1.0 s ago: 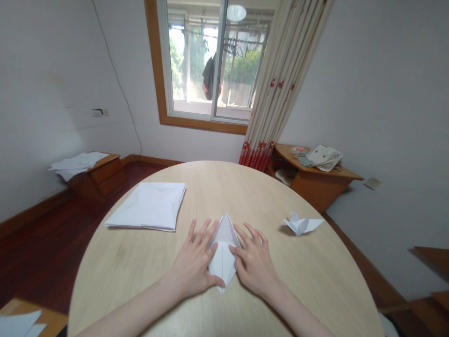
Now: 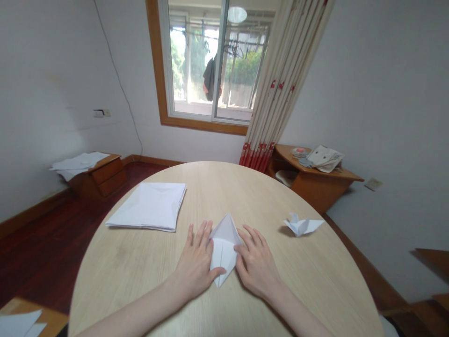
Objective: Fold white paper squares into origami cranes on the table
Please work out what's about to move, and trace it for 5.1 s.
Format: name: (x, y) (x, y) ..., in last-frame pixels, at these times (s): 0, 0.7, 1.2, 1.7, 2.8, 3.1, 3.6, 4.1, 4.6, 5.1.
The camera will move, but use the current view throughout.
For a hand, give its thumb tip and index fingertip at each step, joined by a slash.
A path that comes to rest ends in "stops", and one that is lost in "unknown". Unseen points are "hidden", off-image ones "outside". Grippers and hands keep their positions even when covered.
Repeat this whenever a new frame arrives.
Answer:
left hand: (228, 270)/(215, 243) (220, 272)/(219, 244) (218, 274)/(222, 244) (217, 272)/(221, 255) (214, 266)/(218, 261) (214, 260)/(216, 256) (220, 258)/(215, 250) (213, 250)/(213, 248) (211, 251)/(224, 235) (209, 255)/(227, 245)
right hand: (239, 254)/(233, 252) (245, 259)/(230, 249) (244, 256)/(237, 256) (243, 257)/(239, 260) (240, 255)/(237, 258) (238, 257)/(235, 261) (237, 256)/(232, 249) (234, 258)/(228, 258) (238, 256)/(229, 240) (236, 255)/(226, 242)

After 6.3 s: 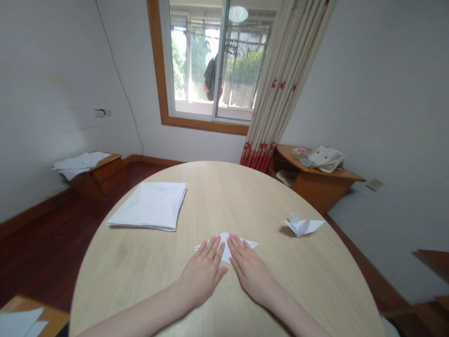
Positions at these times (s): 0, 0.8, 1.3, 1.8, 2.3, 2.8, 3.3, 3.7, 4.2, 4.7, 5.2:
left hand: (226, 268)/(225, 245) (224, 269)/(221, 243) (224, 268)/(224, 243) (220, 262)/(226, 248) (220, 257)/(224, 252) (220, 254)/(224, 251) (222, 252)/(224, 249) (224, 253)/(223, 249) (217, 254)/(223, 250) (217, 252)/(230, 248) (214, 257)/(228, 248)
right hand: (231, 259)/(223, 242) (231, 258)/(232, 237) (229, 259)/(229, 239) (230, 265)/(227, 240) (233, 256)/(228, 243) (234, 249)/(227, 244) (233, 248)/(227, 243) (235, 250)/(229, 244) (239, 254)/(230, 242) (238, 255)/(229, 244) (237, 258)/(228, 247)

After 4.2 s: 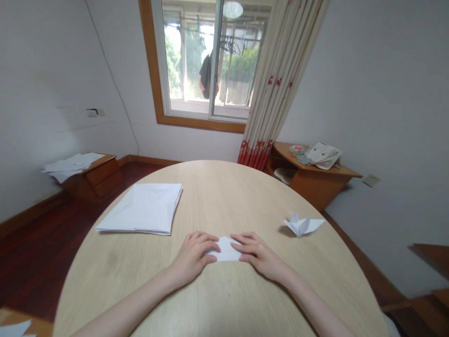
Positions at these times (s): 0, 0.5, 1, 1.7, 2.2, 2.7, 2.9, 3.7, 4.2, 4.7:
folded white paper: (225, 249) (226, 248) (226, 249) (224, 254) (222, 259) (219, 259) (219, 256) (221, 258) stops
left hand: (214, 257)/(220, 253) (214, 256)/(228, 252) (212, 261)/(226, 251) (220, 260)/(222, 252) (220, 257)/(220, 249) (221, 261)/(218, 248) (218, 256)/(216, 252) (208, 256)/(224, 258) (209, 257)/(223, 261) (212, 263)/(221, 265)
right hand: (237, 257)/(227, 245) (236, 258)/(227, 247) (235, 262)/(226, 250) (233, 267)/(225, 261) (237, 265)/(224, 261) (247, 270)/(226, 269) (247, 272)/(226, 272) (233, 270)/(224, 268) (231, 270)/(227, 270) (229, 266)/(228, 270)

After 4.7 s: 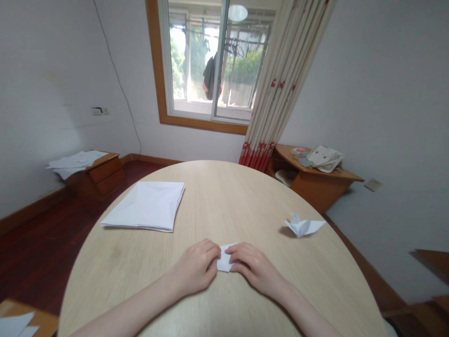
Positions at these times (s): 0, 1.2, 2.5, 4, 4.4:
left hand: (214, 260)/(222, 262) (217, 257)/(220, 261) (213, 265)/(220, 253) (219, 261)/(223, 261) (220, 262)/(225, 259)
right hand: (230, 264)/(229, 267) (232, 257)/(228, 260) (233, 258)/(224, 252) (231, 262)/(220, 260) (232, 261)/(222, 261)

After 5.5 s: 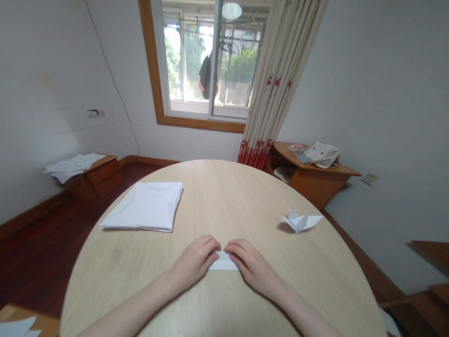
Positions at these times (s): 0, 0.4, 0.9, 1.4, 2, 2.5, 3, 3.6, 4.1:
right hand: (232, 255)/(222, 254) (230, 258)/(222, 256) (232, 258)/(227, 256) (234, 252)/(230, 256) (231, 256)/(230, 262) (229, 260)/(228, 264) (229, 258)/(225, 262) stops

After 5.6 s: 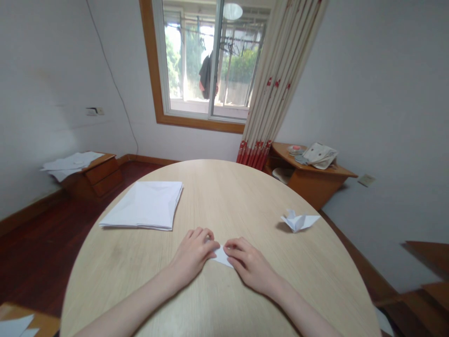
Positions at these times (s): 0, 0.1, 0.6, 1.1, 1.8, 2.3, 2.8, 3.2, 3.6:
folded white paper: (221, 255) (221, 256) (220, 255) (220, 261) (217, 263) (218, 264) (217, 264) (221, 270) (222, 269)
left hand: (213, 253)/(219, 249) (213, 251)/(219, 248) (212, 248)/(215, 247) (212, 249)/(218, 241) (207, 261)/(217, 251) (207, 266)/(217, 252) (213, 260)/(220, 256) (216, 259)/(223, 253) (215, 262)/(222, 228)
right hand: (231, 257)/(219, 254) (231, 259)/(219, 256) (230, 261)/(216, 256) (230, 263)/(219, 261) (226, 267)/(221, 266) (226, 266)/(219, 265) (228, 260)/(220, 262) (230, 257)/(224, 260) (229, 253)/(229, 255)

